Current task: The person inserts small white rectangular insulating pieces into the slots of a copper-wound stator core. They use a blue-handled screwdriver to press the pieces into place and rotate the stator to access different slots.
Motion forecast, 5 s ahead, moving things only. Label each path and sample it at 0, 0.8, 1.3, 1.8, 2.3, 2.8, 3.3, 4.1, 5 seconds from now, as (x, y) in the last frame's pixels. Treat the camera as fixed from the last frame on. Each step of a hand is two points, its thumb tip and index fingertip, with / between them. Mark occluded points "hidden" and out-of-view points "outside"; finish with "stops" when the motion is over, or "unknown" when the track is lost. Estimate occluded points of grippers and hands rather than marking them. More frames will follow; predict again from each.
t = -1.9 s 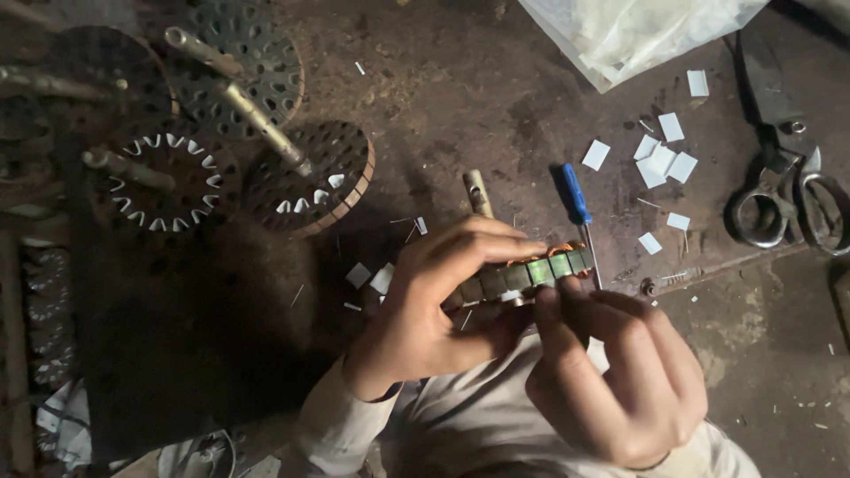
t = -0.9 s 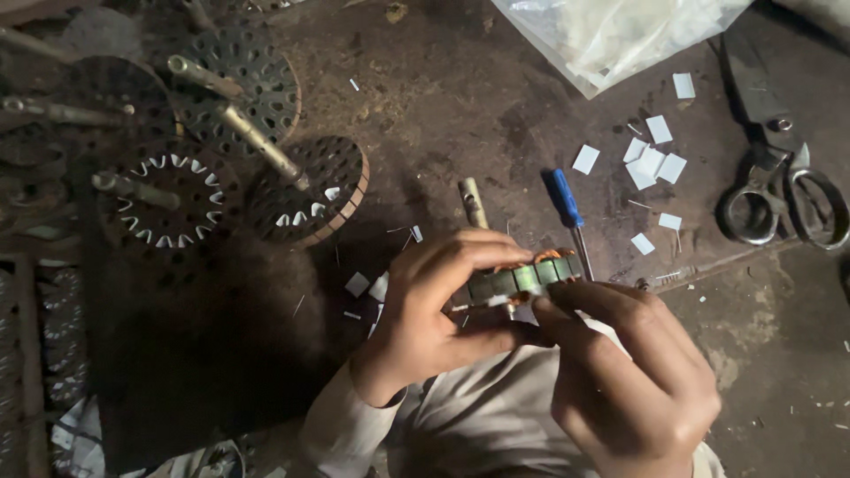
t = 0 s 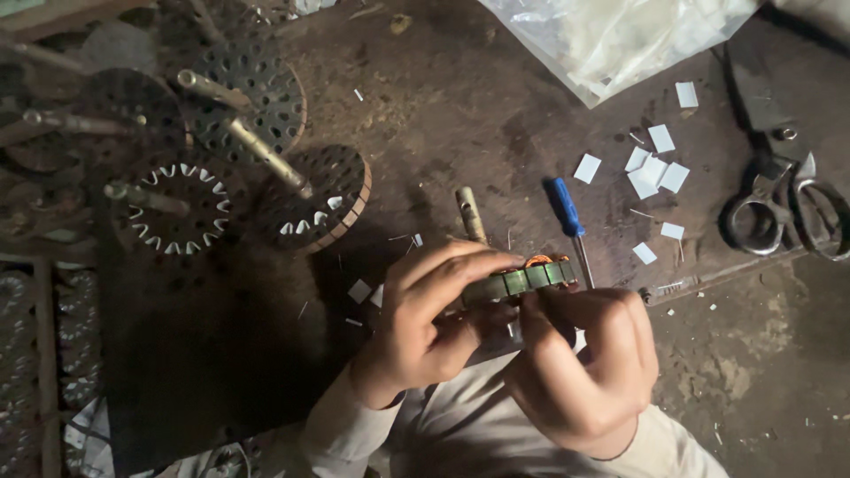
copper-wound stator with shaft: (510, 283) (500, 325) (499, 331) (501, 332) (486, 292) (475, 277) stops
blue-handled screwdriver: (575, 232) (575, 232) (575, 232) (575, 232) (575, 232) (575, 232) (575, 232) (575, 232) (707, 279)
left hand: (483, 308)/(507, 258) (551, 369)/(511, 314) (545, 398)/(509, 333) (550, 393)/(511, 332) (495, 310)/(456, 259) (459, 311)/(423, 259) (447, 295)/(434, 268) (509, 310)/(485, 251) (513, 299)/(478, 252)
right hand: (523, 340)/(532, 298) (534, 377)/(547, 308) (524, 388)/(541, 315) (528, 391)/(543, 315) (501, 339)/(567, 293) (497, 312)/(550, 277) (497, 323)/(561, 287) (580, 228)/(606, 226) (716, 266)/(736, 249)

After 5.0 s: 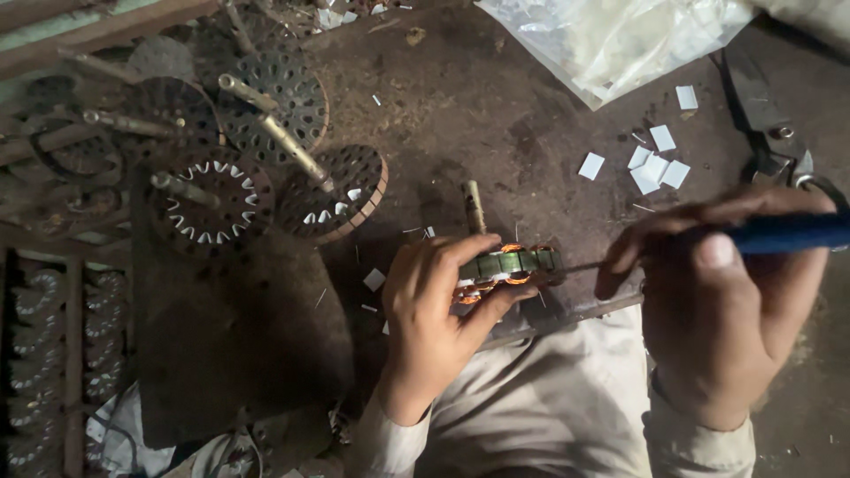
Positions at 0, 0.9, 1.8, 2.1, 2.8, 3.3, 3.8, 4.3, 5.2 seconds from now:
blue-handled screwdriver: (691, 248) (616, 235) (651, 325) (719, 299) (688, 354) (710, 423) (675, 331) (678, 267) (655, 334)
left hand: (520, 287)/(486, 239) (525, 298)/(503, 245) (518, 299)/(503, 246) (520, 294)/(506, 242) (515, 290)/(498, 242) (512, 290)/(490, 241) (517, 298)/(497, 237) stops
right hand: (707, 245)/(726, 230) (601, 249)/(631, 212) (723, 379)/(669, 310) (710, 310)/(699, 285) (634, 377)/(685, 363) (671, 434)/(692, 422) (678, 350)/(727, 329) (680, 260)/(737, 226) (687, 336)/(693, 314)

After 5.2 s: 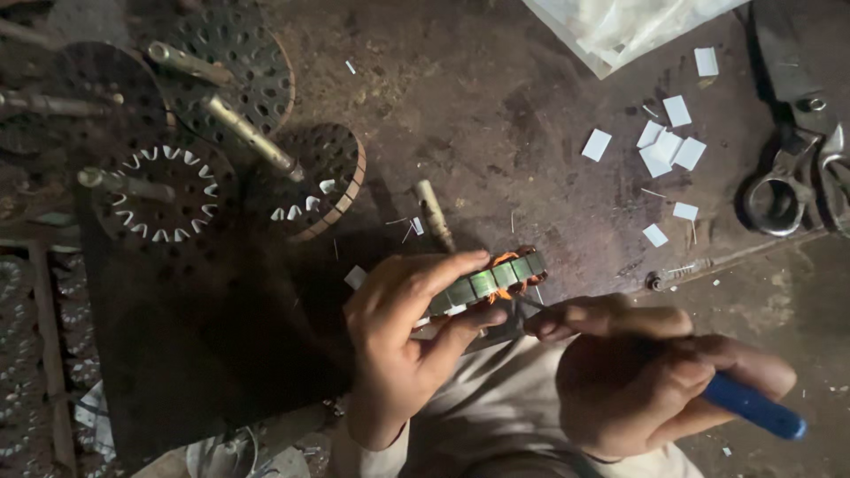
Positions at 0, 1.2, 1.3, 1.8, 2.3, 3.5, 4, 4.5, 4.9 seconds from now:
copper-wound stator with shaft: (471, 285) (476, 297) (477, 301) (482, 285) (474, 276) (491, 236) (494, 230) (480, 237) (480, 237)
blue-handled screwdriver: (651, 361) (682, 391) (670, 389) (656, 403) (720, 304) (605, 222) (600, 195) (525, 170) (525, 170)
white insulating piece: hidden hidden hidden hidden hidden (371, 349) (371, 349) (371, 349) (371, 369)
left hand: (504, 308)/(474, 253) (496, 325)/(486, 265) (501, 325)/(489, 269) (508, 312)/(499, 256) (503, 305)/(488, 250) (480, 225)/(465, 180) (471, 209)/(456, 160) (376, 332)/(325, 291) (386, 384)/(375, 345)
right hand: (686, 362)/(694, 337) (655, 400)/(668, 342) (703, 420)/(685, 360) (608, 420)/(591, 341) (697, 274)/(718, 259) (585, 224)/(624, 177) (602, 218)/(616, 181) (584, 324)/(572, 282) (442, 393)/(440, 382)

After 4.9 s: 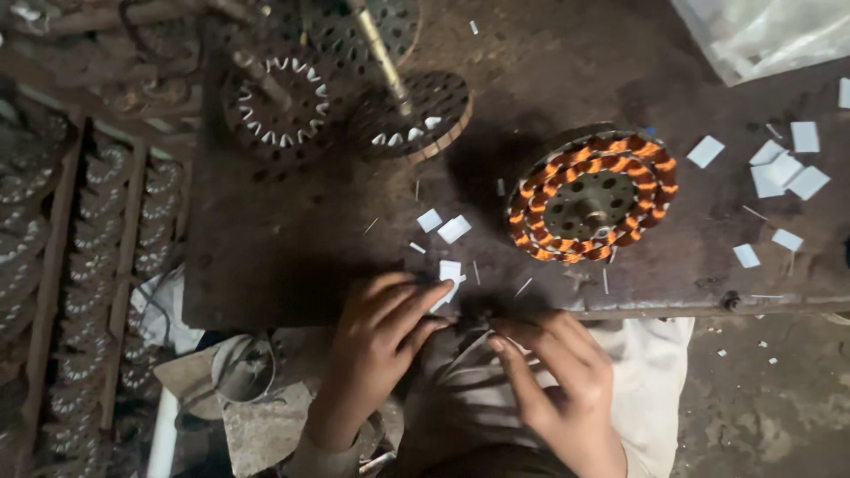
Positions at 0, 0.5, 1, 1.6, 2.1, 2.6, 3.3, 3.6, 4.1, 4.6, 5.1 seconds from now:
copper-wound stator with shaft: (591, 195) (591, 195) (591, 195) (591, 195) (591, 195) (591, 195) (591, 195) (591, 195) (591, 195) (599, 189) (611, 221)
white insulating piece: (444, 296) (451, 287) (499, 303) (521, 286) (524, 284) (530, 283) (551, 284) (553, 289) (549, 297) (603, 304) (663, 330)
left hand: (444, 324)/(447, 282) (435, 296)/(437, 276) (469, 313)/(470, 292) (502, 298)/(505, 280) (514, 286)/(513, 277) (516, 295)/(521, 272) (528, 300)/(536, 277) (526, 295)/(534, 283) (525, 289)/(528, 275) (595, 182)/(573, 131) (584, 239)/(577, 184)
right hand: (502, 341)/(505, 327) (457, 317)/(465, 292) (512, 308)/(518, 297) (530, 301)/(538, 288) (531, 305)/(539, 297) (542, 304)/(554, 284) (556, 294)/(561, 278) (560, 304)/(565, 278) (552, 311)/(565, 284) (592, 308)/(601, 291) (660, 340)/(687, 334)

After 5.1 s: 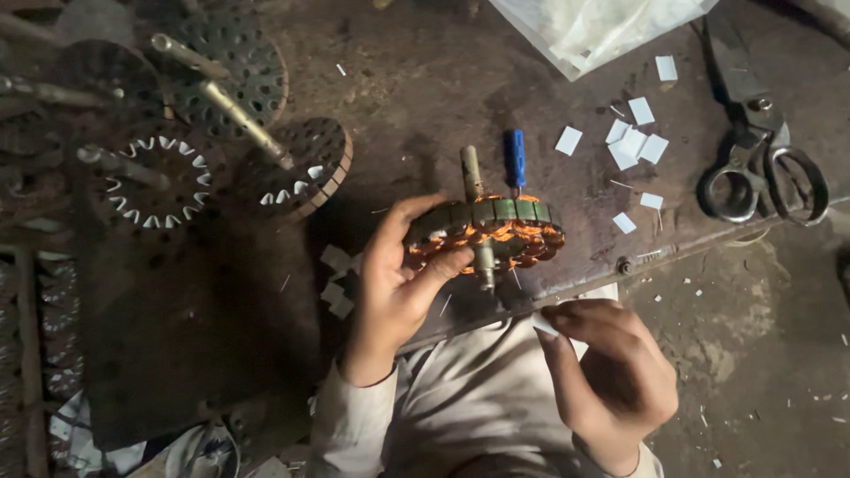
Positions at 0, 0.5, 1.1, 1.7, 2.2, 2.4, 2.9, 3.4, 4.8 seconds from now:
copper-wound stator with shaft: (483, 231) (484, 240) (489, 242) (496, 247) (498, 249) (498, 248) (496, 243) (495, 242) (496, 283)
white insulating piece: (545, 324) (549, 316) (525, 257) (516, 259) (524, 266) (528, 267) (528, 258) (527, 250) (516, 308)
left hand: (465, 254)/(447, 204) (469, 276)/(449, 221) (487, 290)/(475, 219) (500, 276)/(482, 216) (500, 283)/(487, 217) (503, 277)/(489, 219) (521, 278)/(493, 207) (519, 281)/(497, 208) (527, 333)/(497, 259)
right hand: (553, 329)/(569, 319) (565, 322)/(587, 322) (547, 258)/(558, 259) (517, 267)/(534, 261) (541, 301)/(534, 270) (542, 300)/(532, 272) (538, 274)/(532, 273) (558, 296)/(533, 246) (503, 354)/(532, 245)

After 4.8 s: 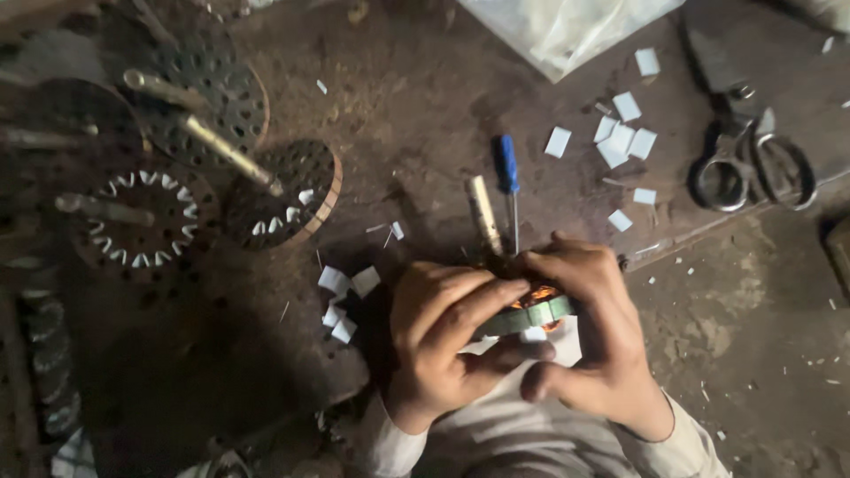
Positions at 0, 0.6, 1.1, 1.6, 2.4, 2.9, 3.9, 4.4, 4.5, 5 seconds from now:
copper-wound stator with shaft: (511, 308) (515, 309) (515, 320) (518, 315) (529, 289) (510, 276) (494, 263) (485, 268) (485, 266) (502, 265)
blue-handled screwdriver: (513, 190) (513, 190) (513, 190) (513, 190) (513, 190) (534, 164) (603, 256) (529, 229) (515, 223) (615, 365)
left hand: (547, 357)/(511, 283) (557, 369)/(529, 308) (561, 395)/(536, 323) (553, 403)/(524, 329) (548, 331)/(504, 260) (540, 324)/(499, 245) (519, 288)/(485, 224) (517, 296)/(485, 242) (521, 303)/(486, 249) (515, 291)/(503, 238)
right hand: (527, 384)/(543, 263) (542, 402)/(556, 300) (540, 414)/(561, 309) (547, 418)/(556, 320) (532, 197)/(547, 202) (539, 179)/(544, 171) (557, 267)/(591, 228) (546, 274)/(541, 224) (547, 273)/(532, 218) (575, 317)/(566, 329)

